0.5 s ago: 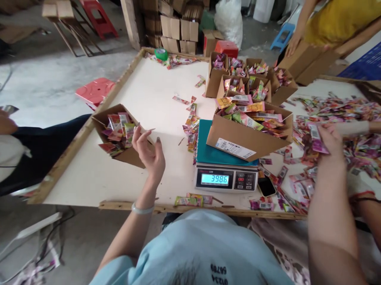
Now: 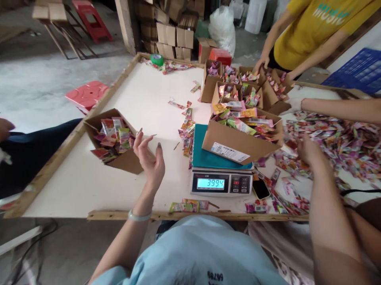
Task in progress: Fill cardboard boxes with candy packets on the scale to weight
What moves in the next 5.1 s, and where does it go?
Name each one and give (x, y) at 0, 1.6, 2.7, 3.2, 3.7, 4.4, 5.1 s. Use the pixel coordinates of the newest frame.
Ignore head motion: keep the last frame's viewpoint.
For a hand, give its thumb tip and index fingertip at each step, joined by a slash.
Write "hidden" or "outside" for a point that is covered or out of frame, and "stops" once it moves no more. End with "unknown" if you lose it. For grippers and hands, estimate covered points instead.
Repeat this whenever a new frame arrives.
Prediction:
red and white candy packets: hidden hidden hidden hidden (310, 127) (285, 104) hidden
left hand: (158, 147)/(153, 139) (101, 165)/(99, 154) (159, 143)/(143, 130) (163, 144)/(150, 133) (158, 146)/(144, 137) (160, 145)/(145, 136) (207, 156)/(199, 142)
right hand: (296, 140)/(298, 139) (157, 126)/(156, 116) unknown

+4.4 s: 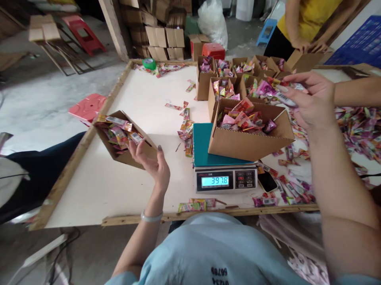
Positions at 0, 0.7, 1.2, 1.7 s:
cardboard box of red and pink candy: (249, 129) (251, 135) (190, 136) (135, 136)
left hand: (159, 149)/(144, 141) (209, 154)/(200, 140) (170, 150)/(181, 145) (144, 171)/(149, 171)
right hand: (278, 91)/(285, 81) (270, 109)/(268, 117) unknown

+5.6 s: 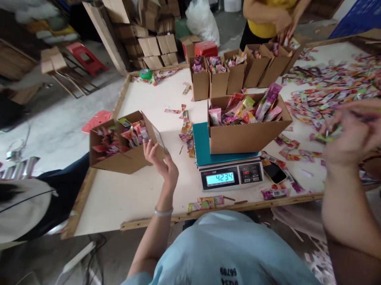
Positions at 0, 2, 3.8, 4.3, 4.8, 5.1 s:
cardboard box of pink and purple candy: (247, 124) (247, 124) (114, 183) (114, 154) stops
handful of pink candy packets: hidden hidden hidden hidden (348, 97) (228, 91)
left hand: (166, 153)/(159, 146) (185, 148)/(181, 138) unknown
right hand: (342, 106)/(327, 106) (302, 108)/(309, 96) (134, 160)/(142, 159) unknown

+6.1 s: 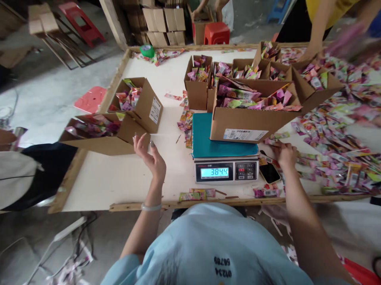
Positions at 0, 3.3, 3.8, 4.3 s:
cardboard candy box with shipping label: (253, 112) (177, 131) (144, 143) (110, 154)
yellow and pink candy packets: hidden (234, 112) (125, 155) (291, 169)
left hand: (152, 145)/(145, 136) (157, 135)/(173, 133) unknown

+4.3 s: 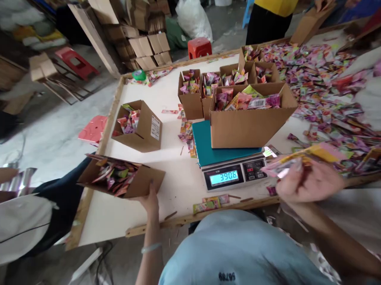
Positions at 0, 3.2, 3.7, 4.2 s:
cardboard candy box with shipping label: (121, 177) (117, 149) stops
left hand: (153, 179)/(131, 184) (186, 147)/(170, 134) (182, 149)/(168, 140) (172, 156)/(160, 149)
right hand: (282, 167)/(287, 165) (334, 109)/(329, 115) unknown

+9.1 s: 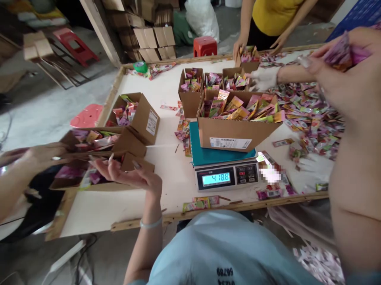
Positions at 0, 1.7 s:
left hand: (138, 165)/(114, 154) (153, 160)/(135, 155)
right hand: (299, 59)/(304, 62) (335, 75)/(342, 60)

